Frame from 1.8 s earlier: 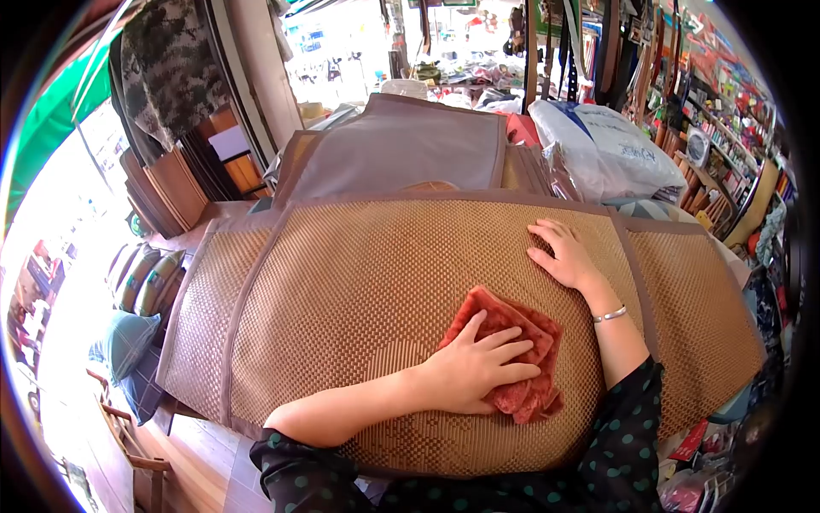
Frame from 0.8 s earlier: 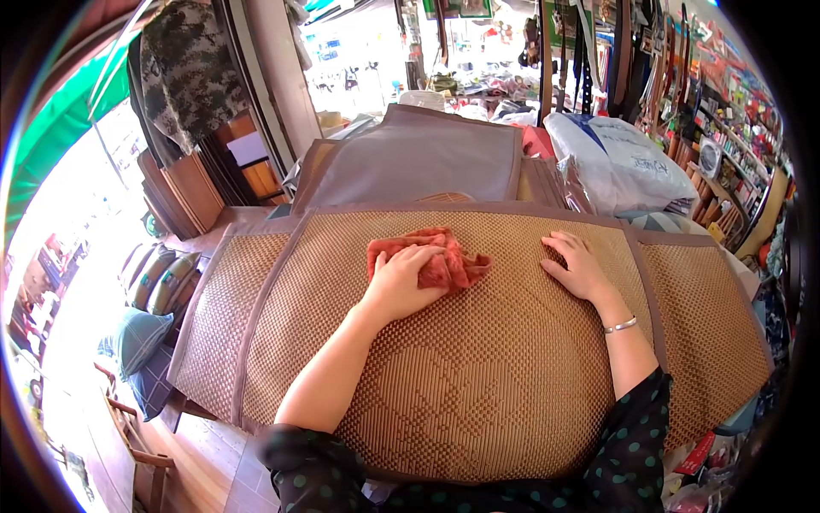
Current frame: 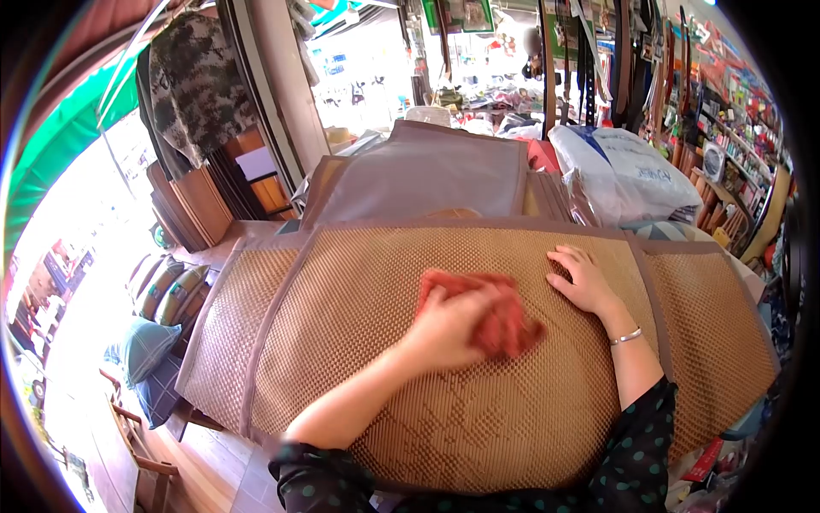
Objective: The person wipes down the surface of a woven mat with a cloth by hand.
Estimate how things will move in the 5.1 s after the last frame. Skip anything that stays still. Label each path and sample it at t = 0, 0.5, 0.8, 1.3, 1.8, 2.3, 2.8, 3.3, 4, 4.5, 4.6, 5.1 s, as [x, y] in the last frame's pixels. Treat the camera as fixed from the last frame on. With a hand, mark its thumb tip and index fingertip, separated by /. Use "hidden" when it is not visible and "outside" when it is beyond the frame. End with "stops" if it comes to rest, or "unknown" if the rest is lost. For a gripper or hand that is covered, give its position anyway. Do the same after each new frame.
red-orange cloth: [478, 312] [437, 276] [523, 367] [486, 316] [436, 278] [481, 313] [529, 386] [493, 329] [524, 378] [457, 302] [504, 345] [439, 281]
left hand: [485, 348]/[501, 293] [450, 309]/[446, 267] [511, 405]/[544, 372] [488, 360]/[502, 314] [445, 307]/[441, 274] [480, 349]/[496, 310] [504, 434]/[547, 398] [493, 375]/[513, 338] [502, 410]/[534, 376] [463, 335]/[471, 296] [497, 388]/[525, 353] [448, 320]/[450, 281]

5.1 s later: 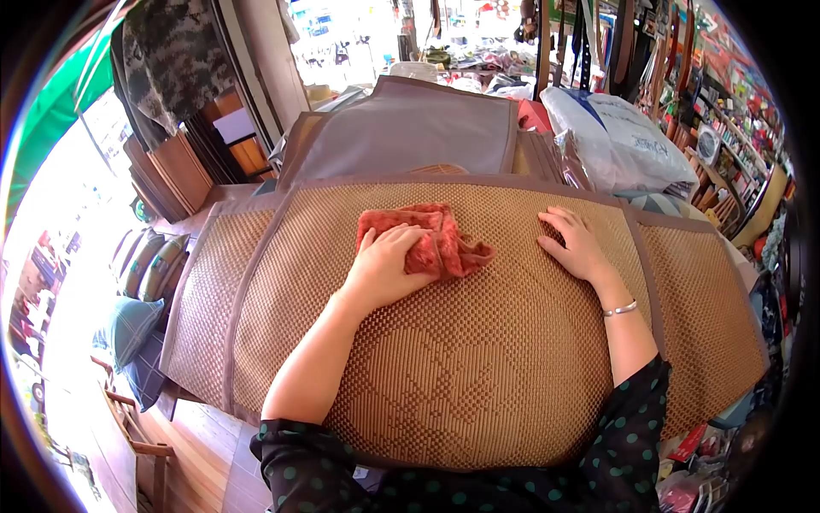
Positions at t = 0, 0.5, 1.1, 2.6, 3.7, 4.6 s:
red-orange cloth: [422, 241] [463, 272] [495, 299] [444, 261] [505, 328] [455, 271]
left hand: [432, 283]/[434, 241] [461, 308]/[474, 272] [478, 337]/[505, 301] [441, 301]/[448, 254] [475, 371]/[514, 329] [442, 319]/[461, 270]
right hand: [541, 241]/[544, 216] [541, 240]/[544, 215] [567, 501]/[518, 489] [605, 507]/[549, 494] [586, 493]/[596, 476] [601, 479]/[602, 461]

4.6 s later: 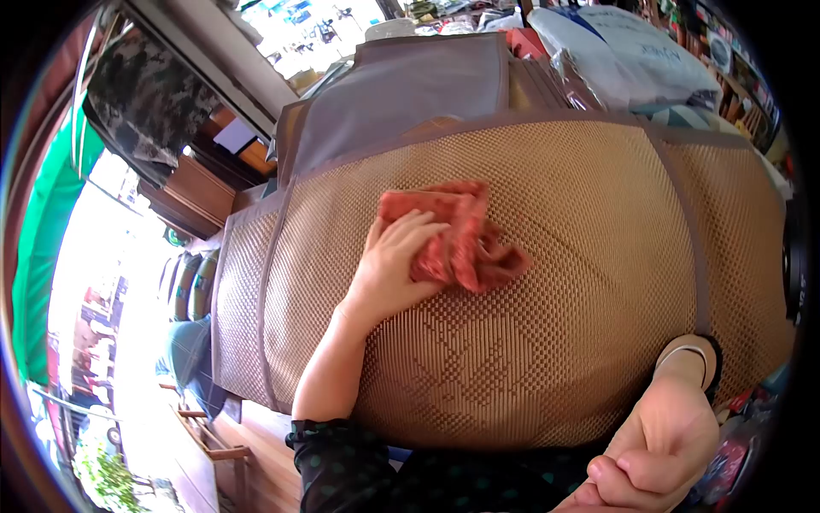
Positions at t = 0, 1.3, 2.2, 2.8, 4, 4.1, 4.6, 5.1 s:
red-orange cloth: [448, 237] [460, 243] [452, 233] [411, 206] [500, 191] [442, 168] [540, 250] [496, 216]
left hand: [445, 291]/[453, 235] [450, 288]/[454, 235] [451, 278]/[451, 230] [412, 250]/[399, 205] [500, 228]/[498, 195] [456, 195]/[435, 177] [535, 294]/[538, 250] [506, 261]/[494, 229]

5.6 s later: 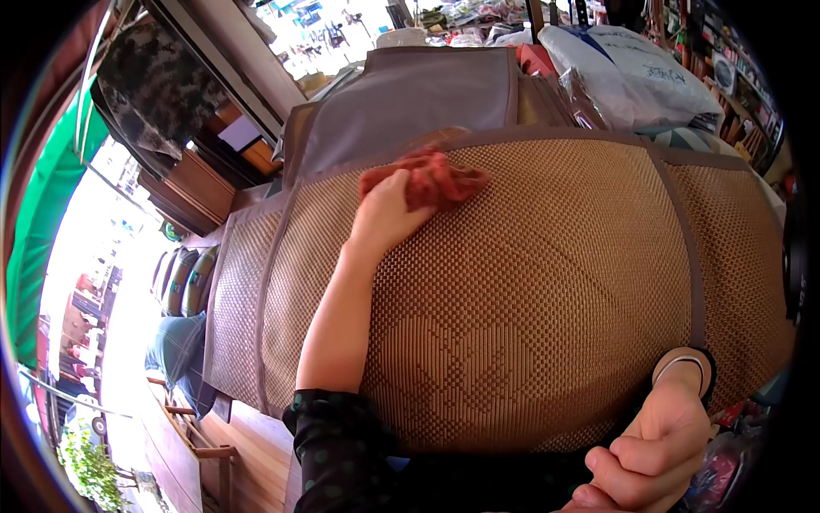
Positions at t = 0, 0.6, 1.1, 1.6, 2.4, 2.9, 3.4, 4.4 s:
red-orange cloth: [423, 181] [459, 192] [527, 258] [431, 194] [436, 206] [424, 198] [521, 276] [424, 213]
left hand: [430, 208]/[411, 185] [460, 216]/[446, 199] [517, 297]/[522, 263] [447, 226]/[435, 183] [464, 233]/[470, 190] [441, 219]/[440, 174] [522, 325]/[562, 283] [431, 250]/[438, 201]

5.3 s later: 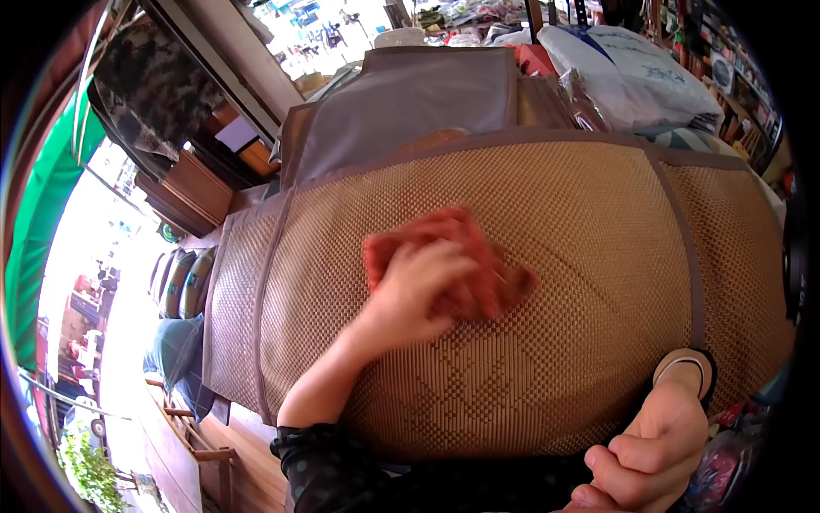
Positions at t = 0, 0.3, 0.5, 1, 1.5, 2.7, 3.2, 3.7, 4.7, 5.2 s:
red-orange cloth: [443, 264] [478, 299] [391, 227] [482, 303] [474, 296] [373, 227] [465, 285] [456, 275] [445, 265] [509, 341]
left hand: [450, 312]/[473, 268] [477, 347]/[512, 308] [406, 266]/[410, 220] [479, 352]/[515, 311] [482, 349]/[513, 310] [393, 254]/[382, 207] [468, 334]/[497, 288] [472, 326]/[493, 282] [459, 324]/[484, 272] [500, 395]/[542, 361]
right hand: outside/[593, 500] outside/[588, 500] outside/[588, 508] outside outside outside unknown

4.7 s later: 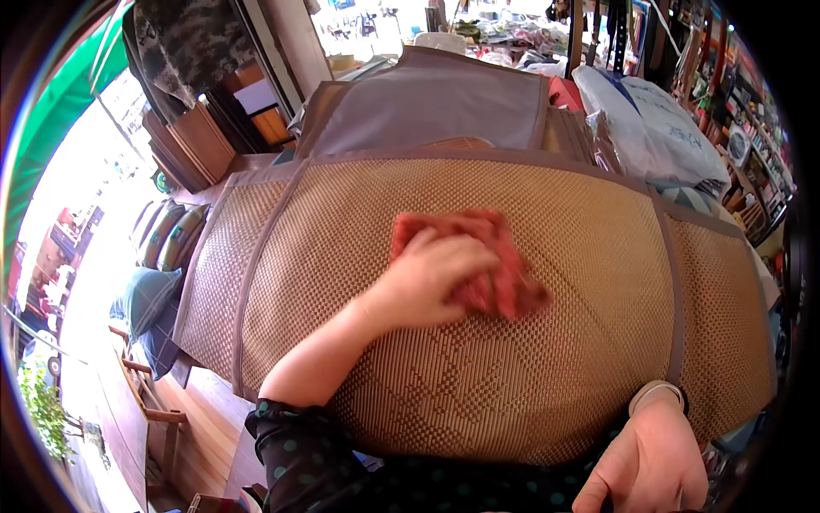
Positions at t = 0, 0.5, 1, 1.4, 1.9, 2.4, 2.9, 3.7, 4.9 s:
red-orange cloth: [464, 262] [512, 344] [428, 232] [491, 300] [507, 328] [425, 225] [482, 280] [439, 230] [511, 333]
left hand: [464, 321]/[501, 275] [493, 396]/[542, 367] [448, 286]/[468, 239] [473, 338]/[512, 300] [487, 379]/[533, 347] [441, 271]/[453, 221] [476, 325]/[508, 289] [449, 272]/[460, 227] [487, 375]/[531, 348]

